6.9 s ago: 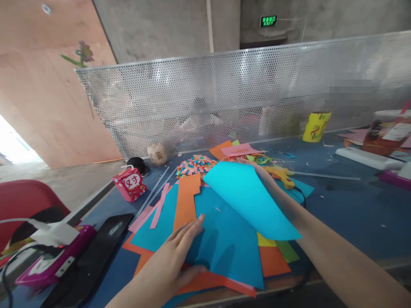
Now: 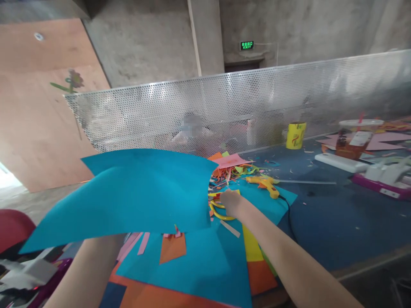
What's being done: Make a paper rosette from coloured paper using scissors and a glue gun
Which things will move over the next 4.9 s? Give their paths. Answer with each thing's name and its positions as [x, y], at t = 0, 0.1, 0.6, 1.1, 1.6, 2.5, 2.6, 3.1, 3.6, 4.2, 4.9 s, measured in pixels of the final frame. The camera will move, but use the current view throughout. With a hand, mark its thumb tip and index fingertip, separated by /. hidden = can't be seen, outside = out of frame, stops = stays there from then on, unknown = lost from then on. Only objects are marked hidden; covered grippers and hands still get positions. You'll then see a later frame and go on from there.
blue paper sheet: hidden hidden hidden [179, 178] [135, 166] [148, 165] [147, 165] [149, 166] [150, 165] [159, 169] [163, 169]
yellow and red scissors: [218, 207] [223, 207] [234, 171] [227, 182] [217, 197] [212, 209] [212, 210] [213, 204] stops
right hand: [212, 198]/[212, 191] [214, 195]/[214, 189] [228, 177]/[229, 170] unknown

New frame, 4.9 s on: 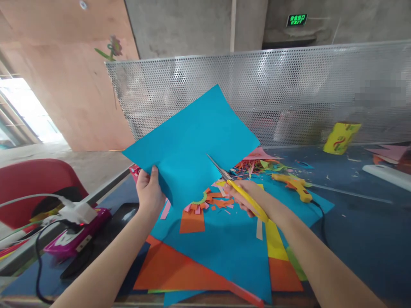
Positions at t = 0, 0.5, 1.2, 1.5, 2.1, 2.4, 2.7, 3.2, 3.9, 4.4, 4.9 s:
blue paper sheet: [191, 145] [196, 147] [198, 152] [199, 154] [198, 166] [193, 173] [193, 175] [199, 180] [203, 184] [201, 189] [180, 192]
yellow and red scissors: [238, 189] [237, 190] [237, 189] [236, 188] [237, 185] [238, 184] [238, 183] [242, 182] [244, 178] [249, 174] [252, 173]
left hand: [156, 165]/[157, 166] [159, 165]/[160, 164] [162, 166]/[163, 159] [166, 167]/[166, 159] [170, 168]/[171, 170] [175, 169]/[176, 165] [176, 169]/[177, 165] [181, 172]/[182, 165] [184, 174]/[186, 166] [184, 172]/[186, 167] [167, 173]/[168, 173]
right hand: [217, 187]/[232, 195] [217, 186]/[228, 196] [216, 186]/[226, 194] [219, 184]/[228, 192] [219, 180]/[223, 184] [221, 180]/[230, 189] [225, 176]/[232, 188] [225, 174]/[236, 186] [232, 170]/[239, 184] [239, 166]/[241, 182] [240, 169]/[248, 178]

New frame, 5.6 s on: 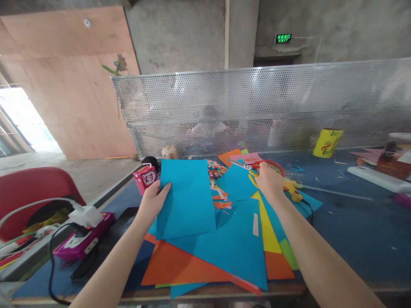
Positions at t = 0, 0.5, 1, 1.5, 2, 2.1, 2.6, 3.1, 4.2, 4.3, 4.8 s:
blue paper sheet: [186, 197] [182, 197] [186, 222] [181, 208] stops
blue paper offcut: [236, 182] [267, 176] [284, 205] [277, 206] [273, 203] [278, 205] [275, 209] [271, 212] [277, 209] [277, 209] [281, 209]
yellow and red scissors: [260, 169] [305, 159] [317, 186] [314, 187] [310, 188] [315, 188] [307, 193] [302, 195] [315, 197] [316, 198] [322, 197]
left hand: [175, 181]/[174, 184] [170, 180]/[170, 184] [196, 199]/[195, 183] [228, 202]/[230, 197] [219, 195]/[224, 196] [224, 200]/[228, 195] [217, 194]/[222, 194] [213, 189]/[218, 188] [244, 257]/[232, 207] [241, 266]/[235, 209] [233, 293]/[233, 220]
right hand: [258, 174]/[260, 170] [302, 167]/[303, 164] [309, 193]/[312, 191] [303, 196]/[306, 193] [299, 194]/[301, 191] [304, 195]/[306, 191] [299, 202]/[300, 199] [293, 205]/[293, 199] [305, 206]/[308, 202] [305, 205]/[308, 202] [310, 206]/[313, 203]

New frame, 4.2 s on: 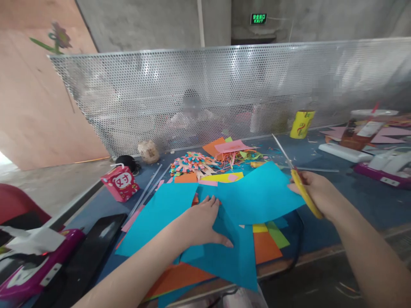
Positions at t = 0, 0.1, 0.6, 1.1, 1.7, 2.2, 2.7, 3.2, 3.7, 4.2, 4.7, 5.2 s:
blue paper sheet: [159, 216] [159, 216] [159, 216] [159, 216] [159, 216] [159, 216] [159, 216] [159, 216] [168, 189] [209, 162] [213, 173] [212, 173]
blue paper offcut: [263, 196] [264, 196] [267, 196] [251, 207] [230, 212] stops
yellow and red scissors: [297, 179] [298, 179] [304, 178] [279, 187] [243, 189] [234, 185] [238, 192] stops
paper rosette: [205, 198] [205, 198] [205, 198] [205, 198] [205, 198] [205, 198] [205, 198] [205, 198] [205, 198] [205, 198] [176, 220] [166, 191]
left hand: [235, 249]/[219, 199] [232, 259]/[223, 201] [226, 289]/[221, 213] [216, 304]/[205, 231] [233, 263]/[211, 216] [229, 268]/[211, 223] [211, 256]/[209, 228] [203, 244]/[202, 215] [144, 212]/[161, 196] [179, 178]/[178, 172] [177, 211]/[170, 187] [164, 181]/[161, 169]
right hand: [288, 187]/[290, 183] [288, 187]/[290, 183] [292, 187]/[295, 184] [272, 194]/[274, 191] [237, 189]/[246, 193] [237, 187]/[237, 185] [233, 175]/[229, 171] [232, 176]/[225, 175] [218, 178]/[214, 173] [219, 165]/[217, 157] [219, 176]/[219, 174] [220, 173]/[218, 172]

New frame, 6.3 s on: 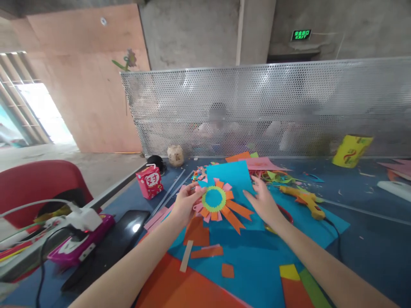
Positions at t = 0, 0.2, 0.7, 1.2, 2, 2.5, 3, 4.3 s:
blue paper sheet: [232, 184] [221, 250] [221, 250] [210, 230] [190, 189] [196, 184] [202, 180] [241, 163]
paper rosette: [214, 199] [218, 205] [229, 193] [232, 189] [234, 188] [225, 206] [230, 224] [227, 205]
left hand: [208, 188]/[201, 185] [212, 192]/[205, 187] [207, 236]/[212, 194] [209, 229]/[201, 194] [171, 168]/[167, 176] unknown
right hand: [244, 188]/[247, 176] [238, 195]/[237, 183] [237, 195]/[242, 187] [241, 191]/[245, 185] [239, 194]/[245, 190] [232, 205]/[234, 179] [231, 202]/[231, 188] [258, 181]/[268, 182]

